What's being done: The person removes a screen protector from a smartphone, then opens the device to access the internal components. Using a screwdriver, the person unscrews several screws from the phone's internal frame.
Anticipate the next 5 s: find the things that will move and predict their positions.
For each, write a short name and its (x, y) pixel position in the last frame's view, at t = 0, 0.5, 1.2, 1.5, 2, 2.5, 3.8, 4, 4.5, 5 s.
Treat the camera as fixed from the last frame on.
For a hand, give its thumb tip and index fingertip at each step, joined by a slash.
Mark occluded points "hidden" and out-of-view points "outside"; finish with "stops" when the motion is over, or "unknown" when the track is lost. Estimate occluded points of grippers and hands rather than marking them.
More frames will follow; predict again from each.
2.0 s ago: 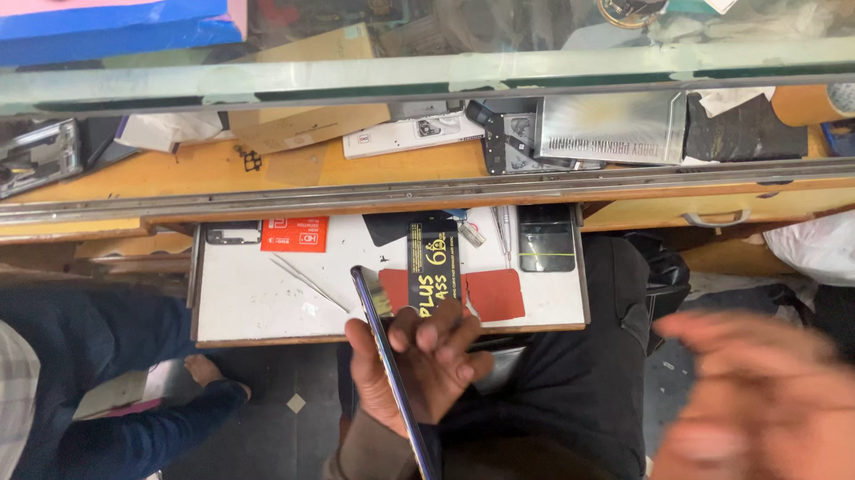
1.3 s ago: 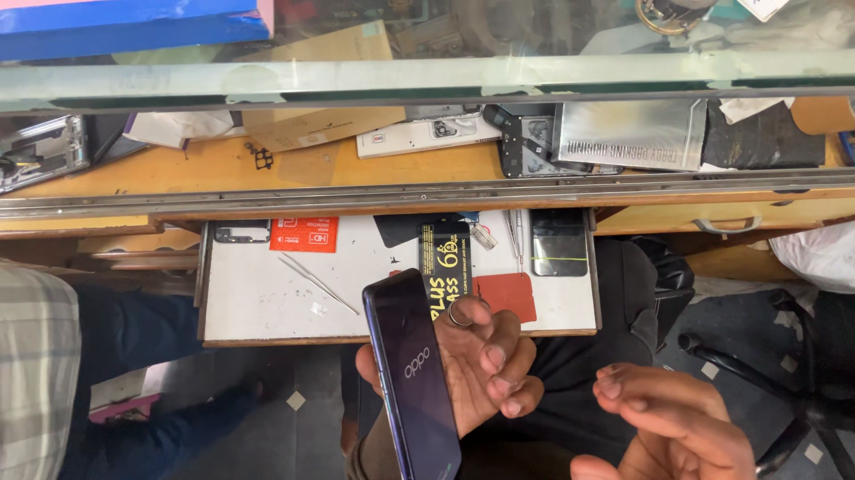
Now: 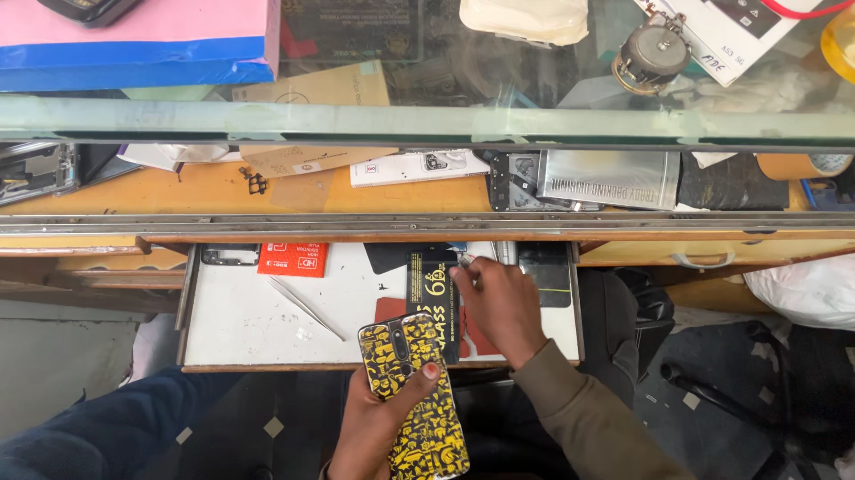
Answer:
smartphone with yellow-black patterned back: (415, 397) (411, 403) (476, 416) (480, 426) (480, 422) (475, 423) (483, 432) (484, 436) stops
black Plus Glass plastic sheet: (433, 291) (475, 308) (662, 301) (626, 276) (629, 313) (600, 275) (663, 292) (660, 296) (660, 297) (661, 310)
left hand: (432, 366)/(425, 352) (429, 361)/(428, 356) (517, 443)/(506, 383) (521, 454)/(517, 396) (521, 445)/(511, 397) (515, 434)/(492, 383) (514, 398)/(503, 376) (514, 394)/(499, 361) (509, 390)/(497, 364) (504, 387)/(494, 367)
right hand: (449, 270)/(466, 281) (484, 306)/(476, 305) (632, 347)/(601, 301) (568, 372)/(589, 303) (567, 377)/(591, 334) (549, 372)/(563, 334) (560, 361)/(576, 342) (555, 363)/(571, 346) (550, 363)/(569, 352) (549, 368)/(568, 352)

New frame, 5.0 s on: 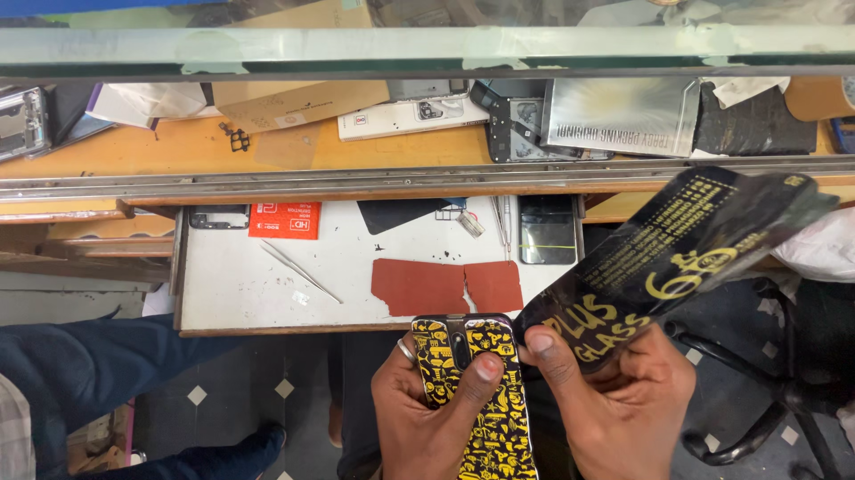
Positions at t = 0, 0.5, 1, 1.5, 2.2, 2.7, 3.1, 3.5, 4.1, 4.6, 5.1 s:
smartphone with yellow-black patterned back: (476, 407) (449, 388) (478, 399) (485, 411) (476, 398) (476, 412) (492, 408) (489, 407) (487, 411) (487, 418) (474, 432)
black Plus Glass plastic sheet: (668, 271) (617, 305) (726, 223) (741, 241) (721, 288) (712, 216) (694, 206) (704, 252) (705, 294) (700, 302) (617, 291)
left hand: (493, 356)/(484, 334) (439, 313)/(431, 301) (500, 354)/(495, 329) (526, 382)/(502, 327) (530, 406)/(477, 347) (518, 388)/(496, 330) (482, 346)/(496, 326) (483, 347)/(495, 339) (478, 348)/(489, 331) (473, 354)/(489, 352) (454, 382)/(459, 349)
right hand: (542, 335)/(564, 319) (508, 369)/(534, 339) (623, 328)/(618, 318) (595, 341)/(610, 332) (579, 352)/(605, 335) (564, 338)/(572, 334) (571, 323)/(573, 327) (571, 330)/(580, 326) (565, 347)/(585, 327) (561, 366)/(573, 332) (522, 382)/(532, 374)

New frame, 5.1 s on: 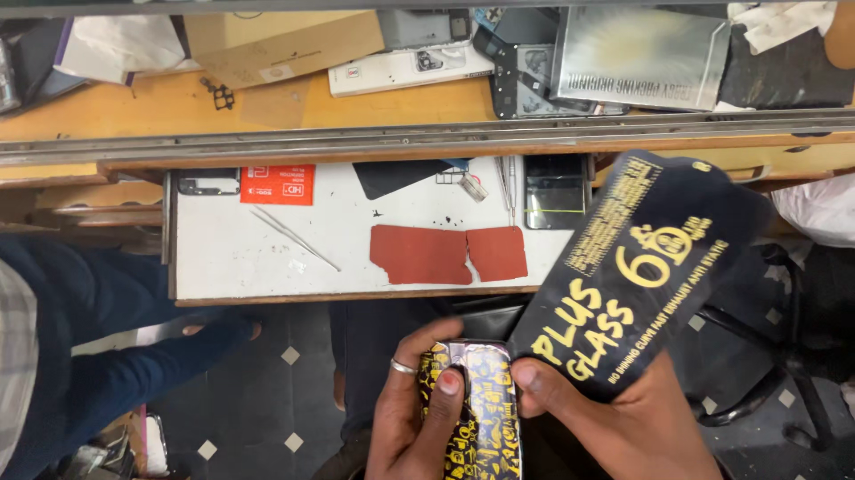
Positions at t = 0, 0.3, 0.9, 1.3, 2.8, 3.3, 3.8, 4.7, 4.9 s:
smartphone with yellow-black patterned back: (474, 420) (469, 423) (484, 428) (482, 429) (488, 437) (490, 436) (492, 432) (487, 431) (484, 431)
black Plus Glass plastic sheet: (635, 273) (621, 264) (674, 377) (674, 381) (664, 250) (571, 253) (656, 266) (656, 337) (653, 347)
left hand: (454, 368)/(460, 332) (473, 353)/(458, 355) (500, 365)/(501, 345) (494, 366)/(496, 347) (539, 424)/(501, 365) (529, 406)/(499, 363) (523, 391)/(493, 362) (498, 377)/(489, 360) (490, 377)/(482, 357)
right hand: (527, 369)/(538, 360) (524, 367)/(539, 360) (545, 382)/(560, 362) (547, 381)/(564, 367) (549, 361)/(561, 352) (537, 348)/(530, 345) (539, 361)/(546, 375) (540, 396)/(545, 396) (540, 406)/(539, 400)

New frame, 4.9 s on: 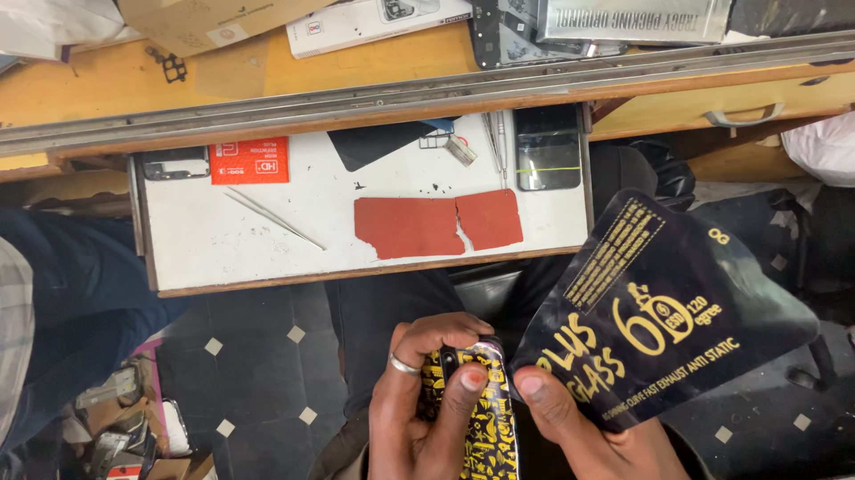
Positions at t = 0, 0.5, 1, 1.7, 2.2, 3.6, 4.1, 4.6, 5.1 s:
smartphone with yellow-black patterned back: (477, 420) (472, 407) (481, 422) (477, 418) (483, 417) (480, 419) (462, 412) (437, 418) (434, 425)
black Plus Glass plastic sheet: (655, 313) (656, 351) (683, 271) (654, 308) (669, 310) (643, 311) (598, 336) (549, 370) (544, 403)
left hand: (480, 362)/(471, 341) (475, 352)/(464, 329) (484, 365)/(477, 342) (485, 358)/(479, 338) (496, 360)/(484, 335) (480, 352)/(480, 322) (452, 338)/(448, 312) (402, 333)/(402, 309) (387, 340)/(386, 316)
right hand: (538, 383)/(539, 377) (541, 392)/(554, 378) (540, 348)/(534, 377) (540, 386)/(536, 382) (546, 392)/(548, 390) (532, 381)/(522, 360) (519, 407)/(519, 375) (509, 438)/(512, 370) (511, 447)/(513, 389)

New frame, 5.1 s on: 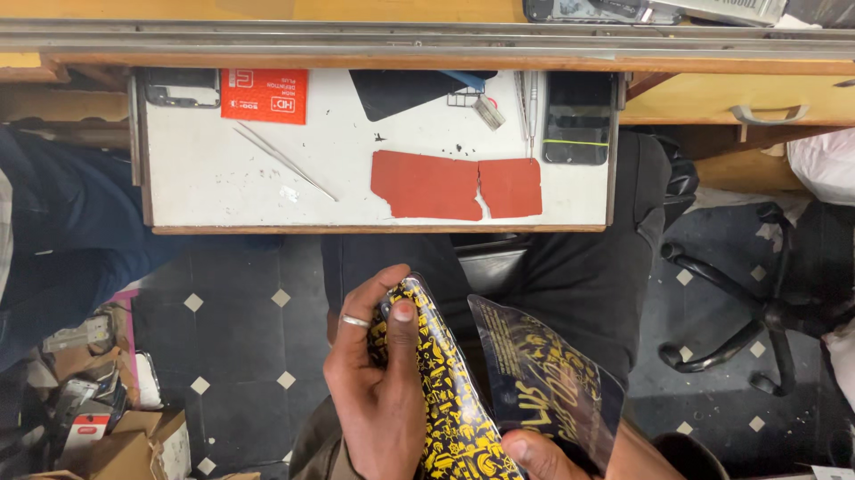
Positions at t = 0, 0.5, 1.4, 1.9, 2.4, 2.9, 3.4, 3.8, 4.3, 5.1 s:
smartphone with yellow-black patterned back: (445, 393) (425, 392) (429, 414) (426, 419) (419, 417) (425, 414) (429, 419) (419, 423) (417, 418) (436, 364)
black Plus Glass plastic sheet: (550, 384) (551, 382) (605, 304) (595, 343) (579, 355) (576, 328) (595, 335) (566, 362) (548, 375) (627, 301)
left hand: (405, 304)/(403, 280) (375, 308)/(360, 281) (390, 393)/(368, 385) (387, 396)/(364, 387) (379, 396)/(355, 386) (391, 389)/(360, 380) (395, 396)/(366, 385) (381, 409)/(351, 401) (377, 404)/(348, 400) (405, 347)/(369, 327)
right hand: (514, 424)/(519, 368) (519, 416)/(527, 378) (532, 369)/(537, 359) (535, 397)/(543, 348) (530, 411)/(536, 362) (532, 389)/(531, 382) (531, 393)/(537, 359) (534, 413)/(539, 349) (533, 436)/(516, 389) (559, 369)/(558, 363)

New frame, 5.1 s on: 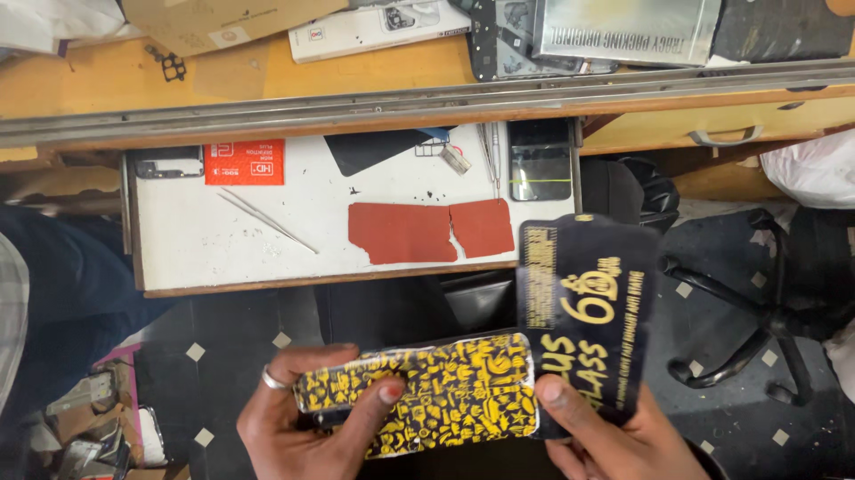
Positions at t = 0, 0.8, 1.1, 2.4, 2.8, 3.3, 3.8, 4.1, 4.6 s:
smartphone with yellow-black patterned back: (421, 393) (473, 391) (507, 424) (417, 445) (426, 430) (465, 372) (487, 321) (468, 329) (474, 327)
black Plus Glass plastic sheet: (584, 320) hidden hidden (509, 249) (447, 205) stops
left hand: (391, 379)/(356, 363) (444, 402)/(402, 329) (396, 406)/(384, 379) (393, 437)/(357, 393) (391, 443)/(360, 393) (431, 332)/(423, 311) (514, 316)/(407, 221) (514, 343)/(413, 225) (497, 361)/(422, 212)
right hand: (543, 387)/(544, 381) (573, 436)/(586, 404) (583, 425)/(598, 401) (517, 320)/(526, 331) (475, 265)/(482, 230) (513, 399)/(488, 339) (499, 370)/(521, 322) (537, 378)/(486, 324) (547, 374)/(494, 324)

